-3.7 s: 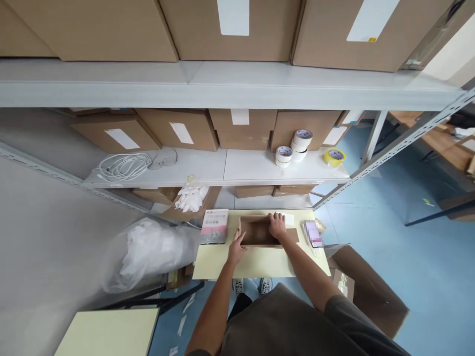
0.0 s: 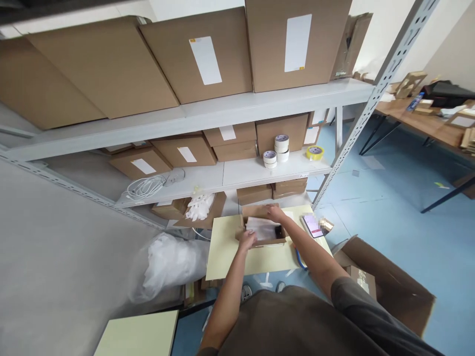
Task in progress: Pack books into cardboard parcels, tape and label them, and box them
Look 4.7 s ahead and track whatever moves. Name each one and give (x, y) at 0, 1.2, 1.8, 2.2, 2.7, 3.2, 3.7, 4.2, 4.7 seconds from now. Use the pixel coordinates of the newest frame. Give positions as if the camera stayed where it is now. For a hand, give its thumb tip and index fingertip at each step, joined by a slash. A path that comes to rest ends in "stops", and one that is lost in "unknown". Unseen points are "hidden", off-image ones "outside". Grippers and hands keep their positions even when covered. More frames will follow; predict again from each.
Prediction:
small cardboard box: (263, 227) (266, 230) (261, 231) (261, 230) (261, 230) (260, 231) (260, 235) (254, 237) (254, 238)
orange and blue tape dispenser: (300, 257) (300, 257) (300, 257) (300, 257) (300, 257) (303, 250) (304, 246) (263, 226) (256, 232)
left hand: (255, 231)/(253, 229) (254, 255)/(251, 230) (248, 237)/(243, 231) (250, 224)/(244, 209) (257, 247)/(253, 226) (254, 244)/(251, 225) (253, 249)/(252, 229) (247, 250)/(247, 229) (247, 238)/(245, 226)

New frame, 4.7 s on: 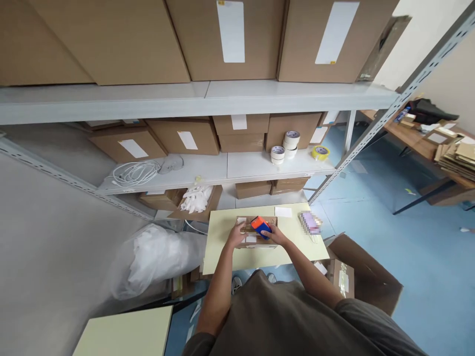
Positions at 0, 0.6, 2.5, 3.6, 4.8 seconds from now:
small cardboard box: (256, 232) (253, 232) (258, 233) (266, 229) (250, 227)
orange and blue tape dispenser: (261, 227) (254, 226) (268, 227) (306, 226) (257, 218)
left hand: (251, 232)/(248, 221) (246, 216)/(249, 219) (236, 226)/(237, 230) (250, 222)/(250, 224) (241, 218)/(241, 222)
right hand: (261, 231)/(262, 228) (256, 230)/(261, 229) (266, 228)/(274, 226) (302, 226)/(311, 228) (258, 220)/(268, 217)

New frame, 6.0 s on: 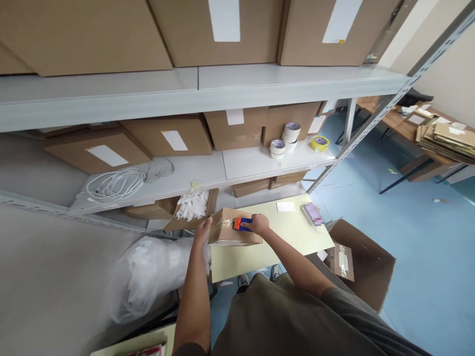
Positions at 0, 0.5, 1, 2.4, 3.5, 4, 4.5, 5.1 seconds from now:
small cardboard box: (236, 227) (246, 232) (267, 228) (272, 229) (245, 231) (248, 228) (245, 228) (251, 228)
orange and blue tape dispenser: (243, 224) (246, 230) (270, 227) (299, 226) (245, 226) (281, 223) (291, 226) (301, 230)
left hand: (212, 218)/(213, 221) (229, 230)/(229, 228) (255, 223)/(252, 227) (258, 222)/(256, 226) (234, 222)/(234, 223) (237, 224)/(237, 226) (237, 223)/(236, 227) (242, 228)/(241, 227)
right hand: (241, 224)/(251, 223) (241, 230)/(251, 226) (268, 226)/(276, 224) (298, 225)/(306, 223) (242, 229)/(251, 221) (278, 223)/(286, 220) unknown

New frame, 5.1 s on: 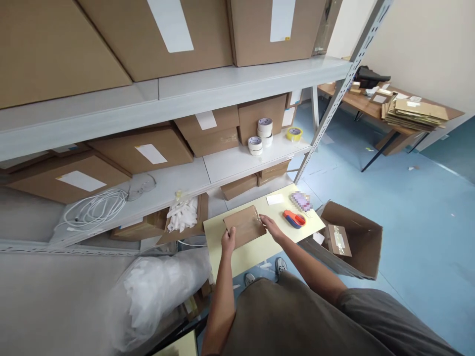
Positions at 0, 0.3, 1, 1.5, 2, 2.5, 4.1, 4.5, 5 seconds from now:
small cardboard box: (244, 225) (247, 217) stops
white shipping label: (275, 199) (275, 199) (275, 199) (275, 199) (272, 198) (273, 195) (282, 189) (273, 194) (287, 187)
left hand: (234, 227)/(234, 227) (247, 239)/(238, 230) (256, 210)/(252, 203) (269, 202)/(264, 199) (267, 199)/(265, 200) (267, 197)/(268, 198) (282, 188)/(278, 190) (280, 188)/(276, 191) (284, 183)/(279, 180)
right hand: (260, 218)/(257, 216) (263, 234)/(264, 222) (283, 216)/(282, 205) (280, 205)/(277, 198) (280, 205)/(274, 200) (279, 197)/(278, 189) (295, 182)/(297, 186) (294, 183)/(294, 188) (297, 183)/(296, 184)

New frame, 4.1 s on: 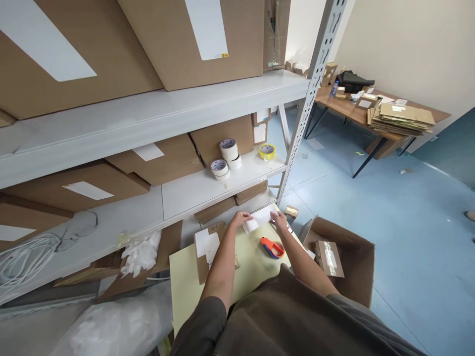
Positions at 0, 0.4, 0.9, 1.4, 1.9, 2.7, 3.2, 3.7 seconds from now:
white shipping label: (256, 219) (245, 226) (261, 217) (236, 232) (219, 236) (232, 247) (233, 241) (209, 256)
left hand: (255, 218)/(252, 219) (253, 220)/(249, 221) (257, 213)/(254, 208) (241, 239)/(240, 240) (226, 243)/(226, 241) (232, 244)/(224, 238) (225, 250)/(232, 250) (200, 263)/(208, 262)
right hand: (270, 211)/(273, 214) (268, 213)/(269, 217) (269, 215)/(269, 215) (240, 228)/(239, 221) (237, 244)/(237, 246) (237, 244)/(238, 248) (233, 248)/(236, 251) (213, 259)/(219, 260)

